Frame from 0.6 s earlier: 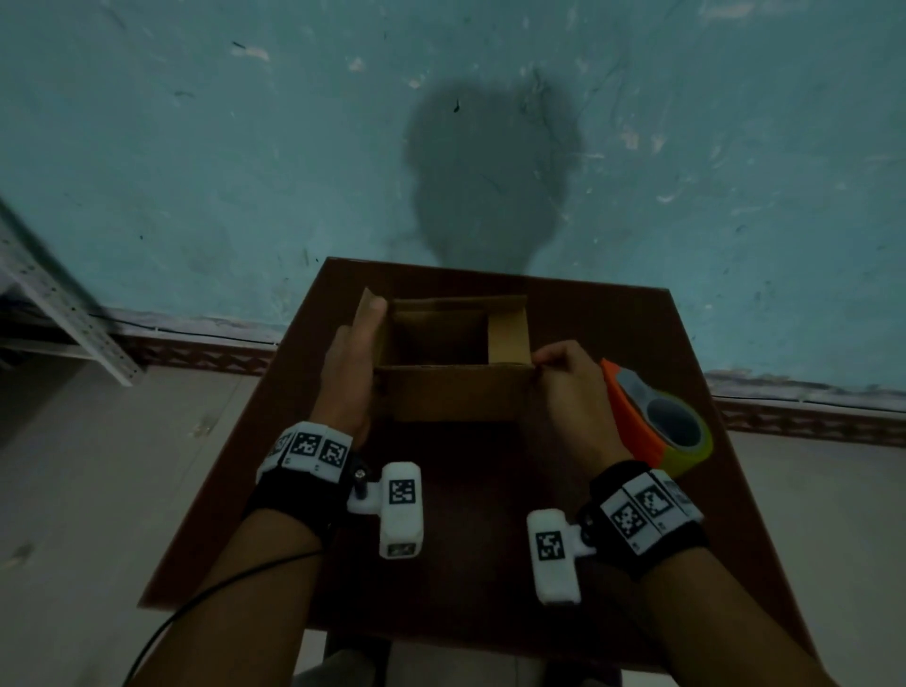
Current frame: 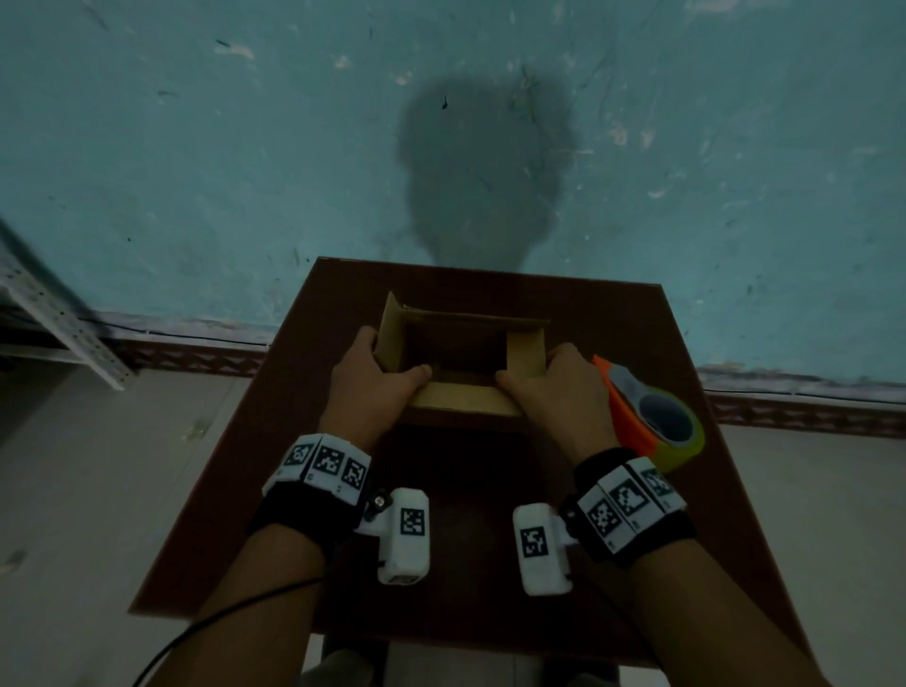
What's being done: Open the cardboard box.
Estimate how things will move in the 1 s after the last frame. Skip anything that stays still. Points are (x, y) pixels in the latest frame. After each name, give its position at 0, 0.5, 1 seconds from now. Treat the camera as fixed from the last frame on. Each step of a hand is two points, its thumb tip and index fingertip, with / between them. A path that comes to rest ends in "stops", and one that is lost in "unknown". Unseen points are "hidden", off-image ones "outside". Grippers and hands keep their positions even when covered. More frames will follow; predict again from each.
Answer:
brown cardboard box: (459, 368) (468, 338) (473, 337)
left hand: (429, 363)/(399, 340) (413, 316)/(412, 315) (403, 306)/(416, 313)
right hand: (493, 368)/(534, 364) (545, 304)/(520, 341) (570, 316)/(555, 340)

